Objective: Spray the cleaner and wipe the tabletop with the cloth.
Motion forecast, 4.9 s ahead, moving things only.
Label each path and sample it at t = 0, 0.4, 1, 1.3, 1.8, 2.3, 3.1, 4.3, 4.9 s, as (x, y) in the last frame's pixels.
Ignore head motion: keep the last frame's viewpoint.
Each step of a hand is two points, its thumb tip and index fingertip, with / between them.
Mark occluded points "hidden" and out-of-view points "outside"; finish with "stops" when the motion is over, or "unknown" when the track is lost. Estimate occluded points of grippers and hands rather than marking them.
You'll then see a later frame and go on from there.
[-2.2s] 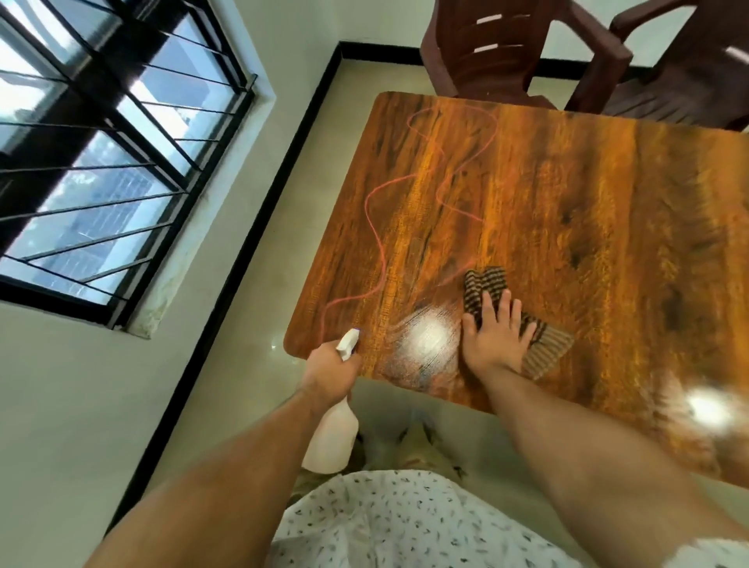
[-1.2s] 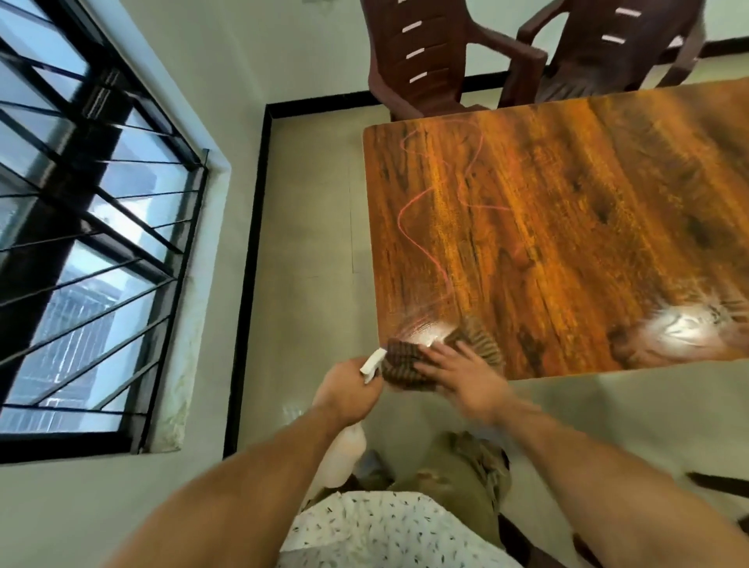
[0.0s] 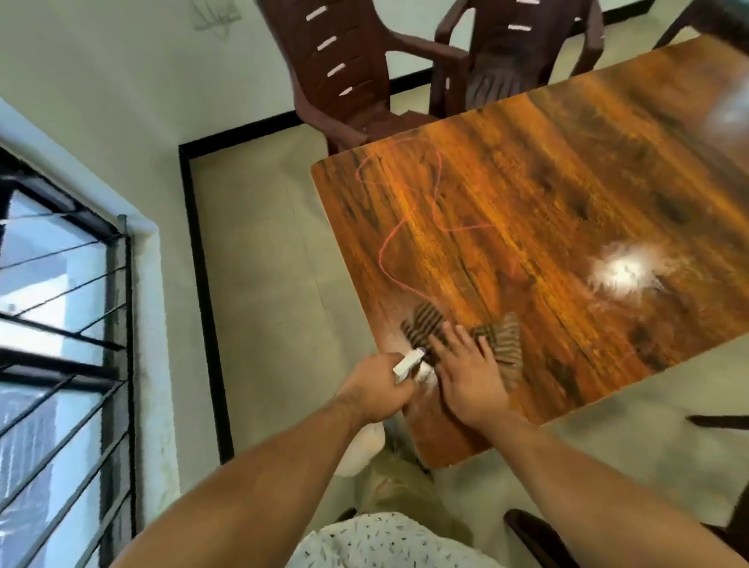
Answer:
white spray bottle: (369, 426) (385, 332) (402, 262) (395, 217) (376, 160) (376, 151) (407, 169) (380, 145) (350, 133)
brown striped cloth: (466, 344) (528, 288) (512, 268) (527, 267) (503, 242) (495, 214) (501, 193) (443, 165) (444, 144)
left hand: (408, 377)/(404, 383) (433, 299)/(432, 301) (446, 249)/(443, 252) (441, 210)/(433, 214) (419, 158)/(414, 155) (416, 142)/(415, 147) (450, 158)/(450, 161) (419, 130)/(424, 136) (386, 120)/(388, 126)
right hand: (439, 363)/(432, 334) (510, 289)/(518, 271) (488, 269)/(498, 258) (509, 248)/(533, 250) (493, 223)/(518, 223) (488, 189)/(513, 192) (495, 176)/(513, 169) (422, 164)/(436, 148) (432, 131)/(450, 117)

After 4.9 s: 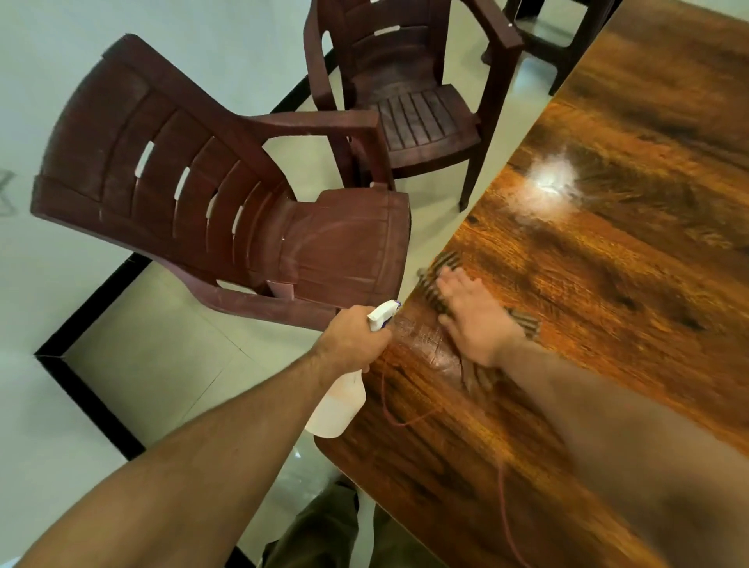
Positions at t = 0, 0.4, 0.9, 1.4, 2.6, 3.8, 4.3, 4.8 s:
white spray bottle: (345, 382) (344, 385) (367, 402) (369, 401) (306, 495) (302, 531) (267, 548) outside
brown striped cloth: (474, 316) (477, 308) (520, 330) (492, 327) (425, 391) (453, 436) (473, 414) (409, 495)
left hand: (383, 332)/(385, 330) (385, 332)/(383, 324) (407, 350)/(402, 336) (403, 345)/(403, 338) (350, 439)/(349, 432) (345, 475)/(346, 473) (316, 489)/(318, 484) (334, 524)/(342, 527)
right hand: (445, 303)/(451, 266) (459, 296)/(459, 257) (482, 316)/(503, 287) (446, 322)/(452, 283) (408, 408)/(380, 373) (459, 460)/(422, 426) (429, 401)/(435, 369) (362, 522)/(351, 482)

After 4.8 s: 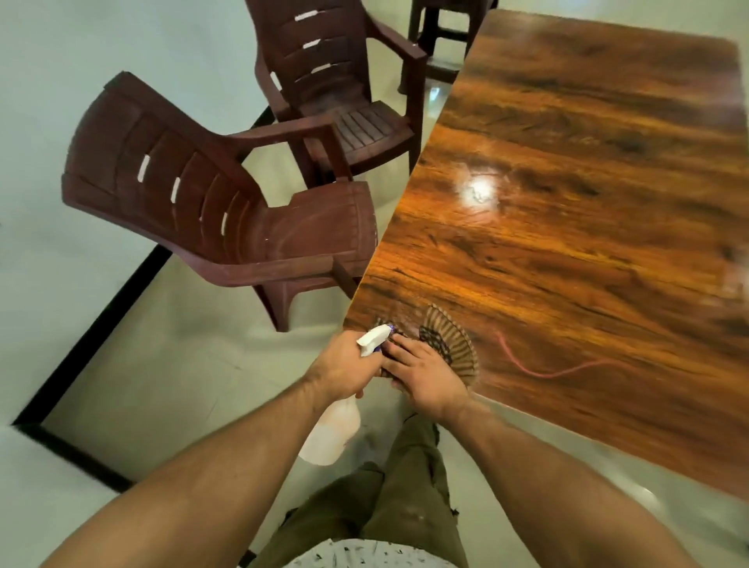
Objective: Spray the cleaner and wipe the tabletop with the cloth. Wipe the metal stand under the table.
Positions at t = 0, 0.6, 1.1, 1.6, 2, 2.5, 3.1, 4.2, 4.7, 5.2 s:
white spray bottle: (339, 406) (433, 427) (514, 436) (537, 425) (509, 413) (461, 414) (391, 386) (320, 404) (362, 464) (373, 438)
brown striped cloth: (431, 345) (641, 436) (705, 412) (653, 376) (678, 381) (639, 380) (540, 346) (423, 364) (435, 410) (418, 403)
left hand: (378, 358)/(385, 361) (482, 389)/(480, 398) (564, 401)/(553, 407) (572, 380)/(568, 390) (537, 371)/(544, 382) (492, 367)/(491, 375) (423, 341)/(424, 340) (342, 356)/(348, 357) (374, 406)/(376, 404) (386, 396)/(383, 400)
right hand: (399, 379)/(383, 353) (599, 413)/(599, 388) (672, 379)/(682, 361) (602, 367)/(602, 342) (633, 355)/(652, 339) (612, 350)/(639, 338) (507, 317)/(535, 301) (425, 395)/(385, 379) (424, 440)/(393, 422) (422, 385)/(424, 388)

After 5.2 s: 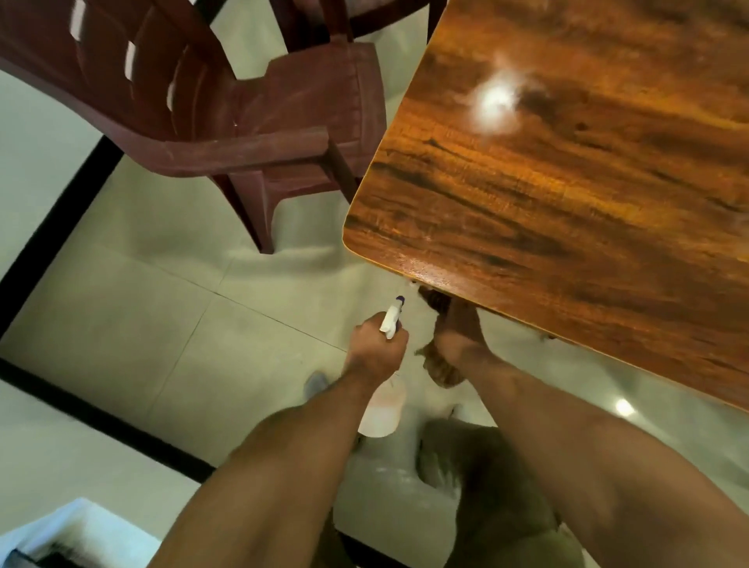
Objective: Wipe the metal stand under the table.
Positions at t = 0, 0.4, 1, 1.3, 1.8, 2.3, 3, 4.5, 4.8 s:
white spray bottle: (383, 384) (393, 325) (413, 280) (424, 264) (425, 262) (417, 269) (407, 282) (407, 266) (417, 265)
brown striped cloth: (440, 340) (435, 304) (448, 258) (466, 240) (461, 236) (458, 231) (444, 254) (466, 224) (462, 205)
left hand: (402, 331)/(396, 336) (409, 291)/(408, 294) (432, 253)/(432, 257) (442, 237)/(443, 241) (443, 227)/(442, 235) (436, 239)/(436, 250) (426, 254)/(425, 262) (424, 237)/(427, 247) (432, 236)/(437, 243)
right hand: (447, 318)/(447, 321) (455, 292)/(445, 292) (451, 249)/(449, 251) (464, 227)/(466, 224) (461, 231)/(456, 213) (461, 233)/(457, 214) (454, 259)/(442, 239) (462, 227)/(470, 219) (474, 221)/(468, 200)

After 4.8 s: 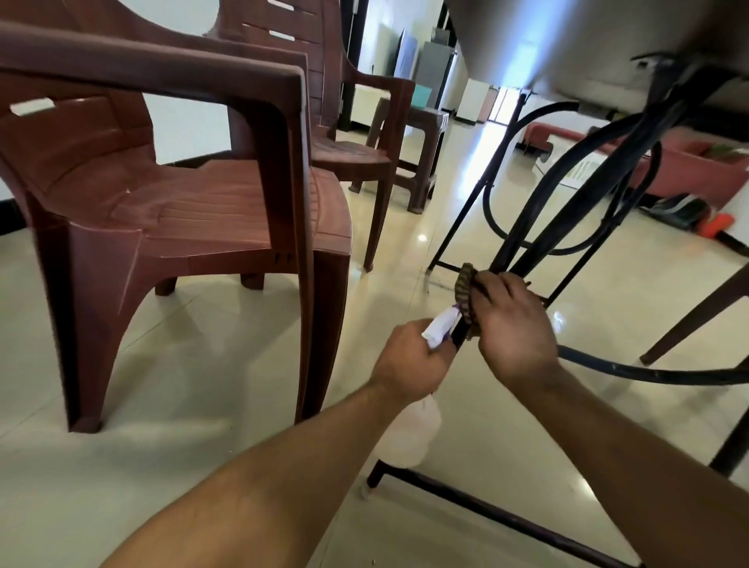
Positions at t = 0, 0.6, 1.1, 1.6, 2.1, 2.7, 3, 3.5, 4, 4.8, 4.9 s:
white spray bottle: (413, 404) (399, 388) (412, 392) (412, 390) (403, 403) (379, 426) (384, 420) (374, 436) (373, 432) (357, 465) (354, 473)
brown striped cloth: (477, 297) (485, 267) (502, 256) (492, 287) (509, 236) (451, 359) (442, 375) (449, 377) (506, 332) (419, 389) (405, 439)
left hand: (438, 346)/(453, 351) (428, 328)/(429, 338) (440, 336)/(440, 344) (438, 334)/(439, 342) (431, 345)/(432, 354) (410, 367)/(409, 377) (412, 358)/(413, 367) (404, 377)/(403, 385) (398, 373)/(399, 381) (383, 407)/(383, 414) (383, 415)/(382, 423)
right hand: (499, 322)/(488, 288) (509, 270)/(497, 247) (517, 283)/(508, 246) (532, 283)/(519, 243) (496, 266)/(499, 219) (476, 406)/(462, 331) (431, 382)/(445, 333) (438, 373)/(428, 370) (479, 335)/(472, 338) (427, 417)/(416, 379) (422, 446)/(409, 405)

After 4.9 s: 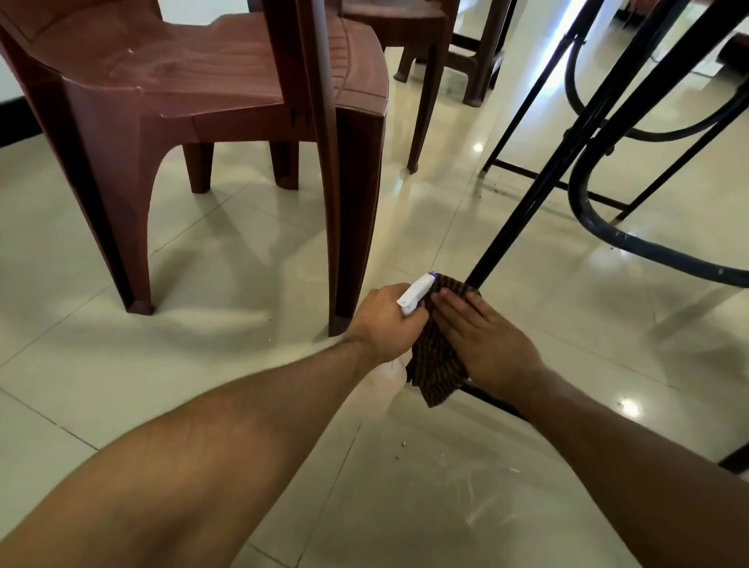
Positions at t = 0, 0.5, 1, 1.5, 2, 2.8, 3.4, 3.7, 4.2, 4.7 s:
white spray bottle: (384, 364) (380, 364) (372, 377) (357, 370) (371, 369) (383, 438) (425, 473) (476, 489) (561, 522) (557, 519)
brown striped cloth: (441, 338) (424, 380) (419, 375) (398, 397) (400, 408) (439, 414) (512, 435) (542, 447) (615, 494) (625, 498)
left hand: (418, 309)/(416, 318) (416, 309)/(413, 318) (412, 319)/(411, 328) (398, 314)/(393, 325) (412, 316)/(410, 323) (427, 388)/(421, 400) (478, 435)/(470, 433) (527, 454)/(528, 460) (617, 493)/(608, 496) (611, 490)/(604, 494)
right hand: (459, 346)/(448, 304) (433, 368)/(416, 333) (402, 384)/(394, 344) (399, 415)/(391, 372) (385, 417)/(380, 374) (446, 421)/(433, 395) (521, 443)/(510, 416) (555, 464)/(542, 438) (626, 507)/(612, 476) (660, 509)/(656, 492)

